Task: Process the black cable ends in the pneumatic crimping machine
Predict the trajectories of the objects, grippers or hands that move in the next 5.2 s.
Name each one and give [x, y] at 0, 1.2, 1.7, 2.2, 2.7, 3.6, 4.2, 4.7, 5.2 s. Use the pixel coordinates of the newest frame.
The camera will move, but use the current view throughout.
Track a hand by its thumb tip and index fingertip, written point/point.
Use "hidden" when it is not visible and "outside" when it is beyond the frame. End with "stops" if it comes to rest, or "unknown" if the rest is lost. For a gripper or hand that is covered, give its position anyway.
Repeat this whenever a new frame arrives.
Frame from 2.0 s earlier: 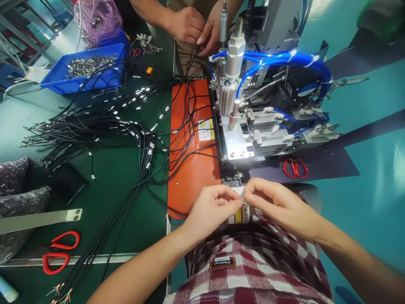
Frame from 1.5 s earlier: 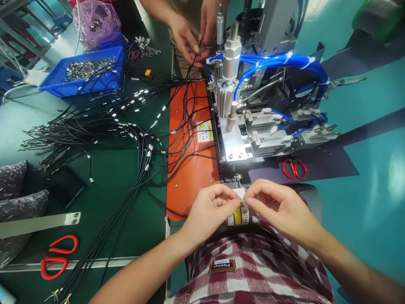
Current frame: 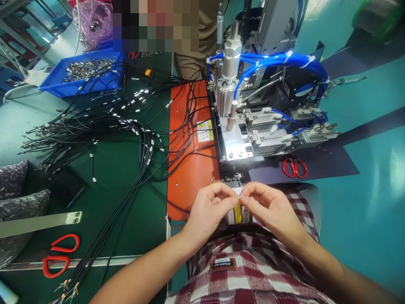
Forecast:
left hand: [241, 198]/[237, 200] [235, 190]/[233, 192] [240, 193]/[237, 194] [240, 193]/[234, 198] [239, 193]/[235, 199] [241, 194]/[236, 199] [248, 208]/[255, 208] [254, 205]/[243, 191] [247, 188]/[241, 196]
right hand: [238, 196]/[243, 203] [239, 194]/[239, 199] [238, 192]/[244, 202] [238, 192]/[243, 203] [240, 195]/[239, 198] [238, 196]/[242, 211] [244, 198]/[252, 212] [244, 191]/[248, 202] [245, 188]/[246, 198]

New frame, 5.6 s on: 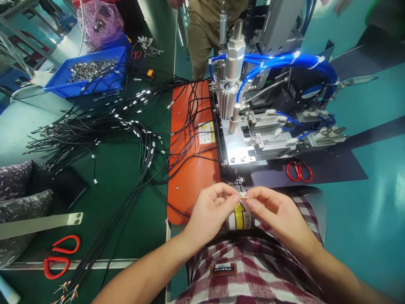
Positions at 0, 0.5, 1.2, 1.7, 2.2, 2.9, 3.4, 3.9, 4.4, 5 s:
black cable with stripped wire ends: [177, 210] [178, 211] [179, 211] [181, 197] [182, 196] [181, 196] [181, 196] [181, 197] [182, 196] [183, 205]
left hand: [247, 195]/[241, 201] [247, 196]/[241, 202] [245, 199]/[243, 201] [230, 184]/[242, 180] [229, 184]/[240, 179] [229, 184]/[240, 179] [229, 184]/[239, 180] [229, 185]/[239, 180] [229, 185]/[239, 180] [251, 196]/[246, 188]
right hand: [245, 199]/[245, 205] [242, 199]/[245, 206] [248, 195]/[250, 204] [246, 177]/[249, 185] [246, 176]/[248, 184] [245, 175]/[249, 183] [246, 176]/[250, 183] [247, 176]/[249, 184] [246, 176]/[250, 185] [250, 188]/[252, 197]

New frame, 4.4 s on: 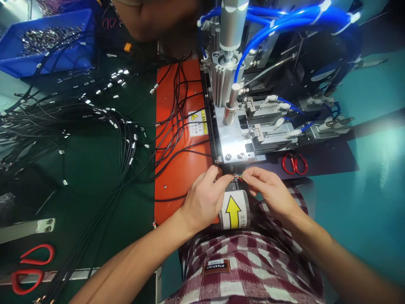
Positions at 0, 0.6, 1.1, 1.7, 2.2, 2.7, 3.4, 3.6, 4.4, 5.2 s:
black cable with stripped wire ends: [169, 199] [168, 212] [166, 217] [161, 217] [161, 217] [161, 218] [161, 218] [161, 219] [159, 221] [162, 213]
left hand: [223, 184]/[233, 178] [247, 199]/[242, 189] [243, 199]/[242, 203] [241, 195]/[236, 201] [239, 193]/[234, 200] [240, 194]/[233, 201] [243, 198]/[235, 205] [242, 198]/[234, 205] [239, 196]/[231, 204] [243, 192]/[234, 198]
right hand: [242, 174]/[245, 184] [247, 190]/[249, 199] [247, 200]/[248, 208] [240, 196]/[241, 201] [239, 196]/[242, 203] [241, 197]/[243, 205] [244, 198]/[247, 210] [241, 199]/[245, 211] [239, 201]/[238, 203] [240, 197]/[245, 209]

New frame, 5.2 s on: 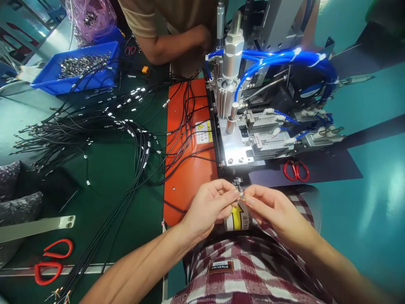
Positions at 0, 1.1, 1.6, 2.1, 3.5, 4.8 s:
black cable with stripped wire ends: [175, 208] [179, 198] stops
left hand: [245, 190]/[237, 197] [231, 187]/[239, 180] [230, 187]/[239, 180] [231, 187]/[239, 180] [231, 186]/[237, 185] [228, 187]/[236, 186]
right hand: [242, 196]/[248, 208] [242, 176]/[247, 185] [243, 177]/[247, 185] [243, 177]/[247, 185] [245, 178]/[245, 185] [247, 183]/[246, 187]

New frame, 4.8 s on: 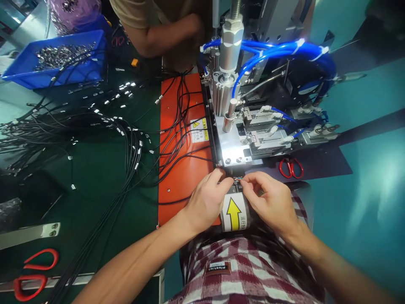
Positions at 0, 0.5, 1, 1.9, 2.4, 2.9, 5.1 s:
black cable with stripped wire ends: [173, 202] [173, 202] [175, 201] [175, 200] [175, 200] [166, 204] [181, 164]
left hand: [226, 187]/[233, 186] [224, 187]/[233, 185] [225, 196]/[232, 182] [227, 194]/[232, 181] [226, 193]/[234, 181] [202, 206]/[210, 187] [164, 198]/[170, 181]
right hand: [244, 183]/[244, 186] [242, 181]/[244, 185] [240, 176]/[242, 182] [240, 176]/[243, 188] [239, 174]/[243, 184] [246, 175]/[241, 183] [282, 230]/[266, 240]

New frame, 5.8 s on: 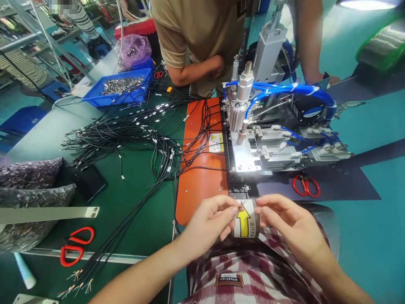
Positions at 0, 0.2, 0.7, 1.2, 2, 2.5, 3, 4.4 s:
black cable with stripped wire ends: [179, 233] [183, 229] [184, 227] [186, 227] [187, 230] [186, 228] stops
left hand: [242, 208]/[243, 212] [252, 207]/[242, 213] [253, 208]/[241, 212] [254, 211]/[243, 214] [249, 198]/[244, 206] [250, 201]/[250, 205] [246, 196]/[243, 201] [248, 199]/[244, 203]
right hand: [259, 208]/[256, 205] [261, 208]/[258, 214] [250, 210]/[251, 212] [256, 207]/[253, 214] [252, 213]/[251, 218] [253, 211]/[252, 215] [241, 203]/[244, 213] [249, 203]/[250, 209]

